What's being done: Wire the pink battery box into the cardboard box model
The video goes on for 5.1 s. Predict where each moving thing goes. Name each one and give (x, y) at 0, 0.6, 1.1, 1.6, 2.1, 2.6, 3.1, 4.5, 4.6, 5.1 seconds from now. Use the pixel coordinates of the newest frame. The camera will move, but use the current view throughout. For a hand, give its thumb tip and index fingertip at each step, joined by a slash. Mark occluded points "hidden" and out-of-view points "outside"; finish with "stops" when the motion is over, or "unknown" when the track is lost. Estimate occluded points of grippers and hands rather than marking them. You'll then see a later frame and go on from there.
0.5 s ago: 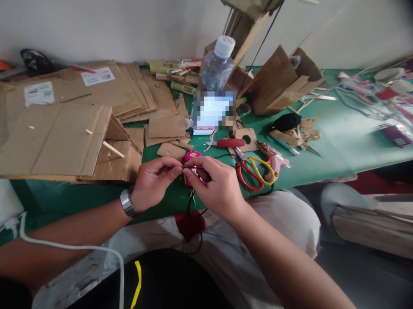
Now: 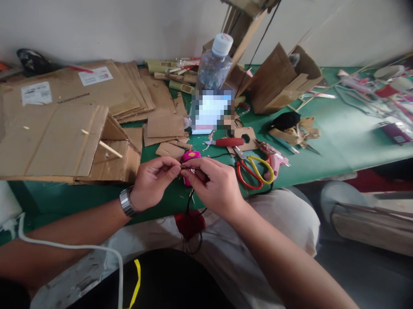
left hand: (182, 167)/(180, 167) (177, 164)/(176, 164) (178, 165)/(178, 165) (180, 166)/(176, 163) (182, 172)/(177, 168) (183, 173)/(178, 170) (174, 165)/(173, 161) (180, 172)/(182, 171) (180, 173)/(183, 169) (183, 176)/(183, 166)
right hand: (184, 171)/(183, 167) (192, 172)/(191, 173) (185, 168)/(186, 170) (190, 167)/(191, 173) (190, 170)/(191, 173) (188, 169)/(190, 166) (191, 166)/(188, 168) (189, 172)/(185, 171) (192, 171)/(187, 170) (188, 174)/(186, 174)

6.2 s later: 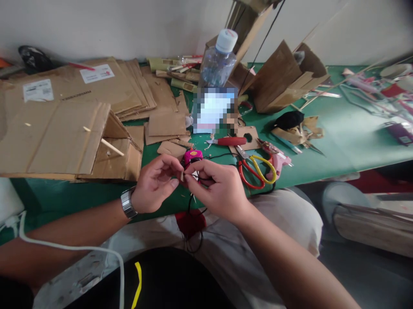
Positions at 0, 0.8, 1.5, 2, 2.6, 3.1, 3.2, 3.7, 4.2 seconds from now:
red and yellow scissors: (252, 166) (252, 166) (252, 166) (252, 166) (252, 166) (252, 166) (249, 165) (286, 153) (221, 223)
thin black cord: (187, 173) (189, 177) (183, 170) (184, 170) (184, 169) (190, 163) (190, 162) (190, 162) (187, 161)
red utility knife: (230, 141) (230, 141) (230, 141) (230, 141) (230, 141) (230, 141) (230, 141) (225, 133) (219, 129)
left hand: (183, 177)/(181, 171) (181, 171)/(179, 168) (182, 172)/(180, 169) (183, 168)/(181, 167) (183, 169)/(181, 168) (179, 160)/(176, 161) (177, 157)/(174, 158) (175, 155)/(171, 156) (173, 155)/(170, 156)
right hand: (188, 176)/(186, 178) (179, 182)/(176, 170) (187, 171)/(178, 165) (191, 166)/(182, 166) (190, 168)/(178, 169) (246, 157)/(247, 151) (249, 165)/(250, 153) (281, 156)/(286, 139) (227, 209)/(197, 181)

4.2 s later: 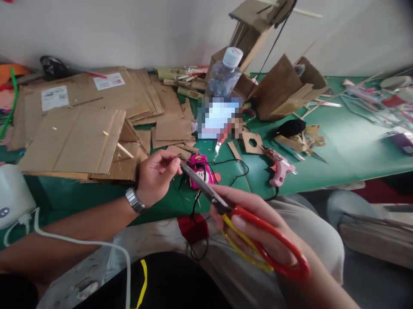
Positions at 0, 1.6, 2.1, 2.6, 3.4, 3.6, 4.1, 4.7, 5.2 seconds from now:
red and yellow scissors: (236, 219) (236, 214) (231, 213) (227, 212) (220, 214) (207, 213) (210, 214) (233, 215) (245, 176)
left hand: (180, 159)/(177, 160) (179, 169)/(178, 165) (183, 161)/(177, 163) (182, 158)/(182, 155) (181, 161)/(180, 157) (181, 161)/(181, 157) (180, 162)/(180, 159) (176, 153)/(176, 152) (186, 168)/(189, 167)
right hand: (234, 211)/(204, 185) (218, 206)/(192, 193) unknown

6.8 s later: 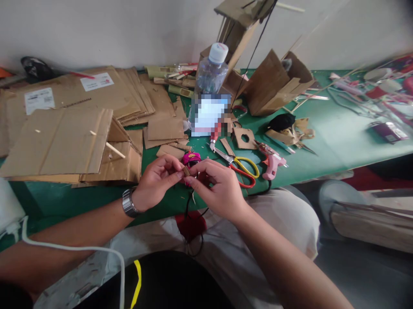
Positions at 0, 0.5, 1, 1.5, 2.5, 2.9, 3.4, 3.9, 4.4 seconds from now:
red and yellow scissors: (237, 165) (237, 165) (232, 161) (230, 162) (260, 153) (290, 161) (266, 171) (256, 167) (206, 209)
thin black cord: (191, 173) (190, 173) (185, 165) (185, 164) (185, 162) stops
small cardboard piece: (187, 172) (186, 172) (176, 162) hidden hidden hidden hidden hidden hidden
red bottle cap: (211, 174) (211, 174) (211, 174) (211, 174) (208, 158) (214, 157) (239, 153) hidden hidden
left hand: (185, 172)/(179, 170) (184, 170)/(183, 170) (175, 156)/(171, 161) (176, 160)/(174, 157) (175, 156)/(167, 156) (176, 158)/(168, 156) (176, 157)/(169, 156) (180, 160)/(176, 155) (179, 160)/(174, 153)
right hand: (187, 177)/(189, 177) (187, 180)/(187, 180) (229, 167)/(230, 149) (229, 166)/(234, 146) (254, 158)/(251, 142) (276, 160)/(267, 151) (263, 167)/(253, 162) (250, 161)/(240, 149) (199, 201)/(181, 189)

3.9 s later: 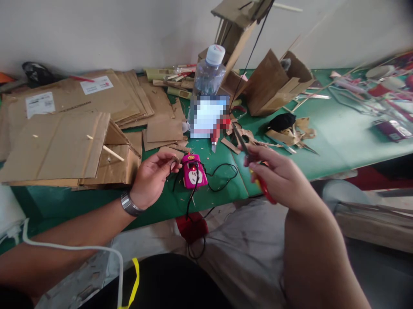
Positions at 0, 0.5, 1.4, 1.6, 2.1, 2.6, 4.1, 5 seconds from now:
red and yellow scissors: (256, 168) (204, 212) (203, 211) (204, 211) (203, 211) (201, 210) (214, 213) (235, 162)
thin black cord: (184, 163) (181, 162) (181, 162) (181, 163) (181, 163) (181, 163) (181, 164) (194, 174)
left hand: (179, 162)/(174, 157) (177, 162)/(172, 155) (178, 163)/(173, 155) (177, 162)/(173, 157) (177, 162)/(172, 159) (175, 162)/(172, 159) (172, 161)/(170, 160) (184, 180)/(187, 179)
right hand: (249, 163)/(239, 150) (198, 203)/(180, 191) (196, 202)/(178, 191) (196, 203)/(178, 192) (196, 202)/(178, 190) (195, 203)/(176, 189) (206, 208)/(191, 206) (224, 160)/(220, 158)

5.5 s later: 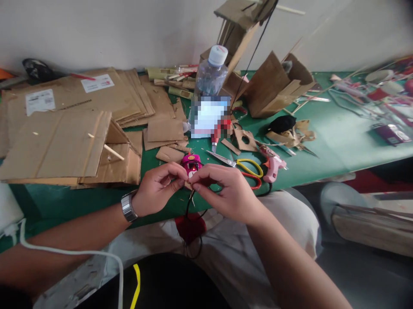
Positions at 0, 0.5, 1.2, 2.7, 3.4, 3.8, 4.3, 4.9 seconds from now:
thin black cord: (191, 184) (191, 185) (191, 186) (185, 175) (187, 181) (188, 180) (192, 170) (197, 166)
small cardboard piece: (188, 185) (188, 187) (188, 188) (181, 174) hidden hidden (184, 175) (182, 174)
left hand: (187, 180)/(187, 182) (190, 182)/(189, 182) (188, 184)/(186, 186) (181, 174)/(178, 168) (186, 189)/(182, 180) (185, 181)/(178, 173) (184, 179)/(187, 168) (182, 176)/(184, 168)
right hand: (194, 184)/(190, 185) (197, 187)/(193, 190) (196, 186)/(195, 190) (182, 183)/(190, 182) (190, 182)/(189, 184) (190, 185)/(192, 187) (197, 175)/(198, 171) (208, 174)/(209, 168)

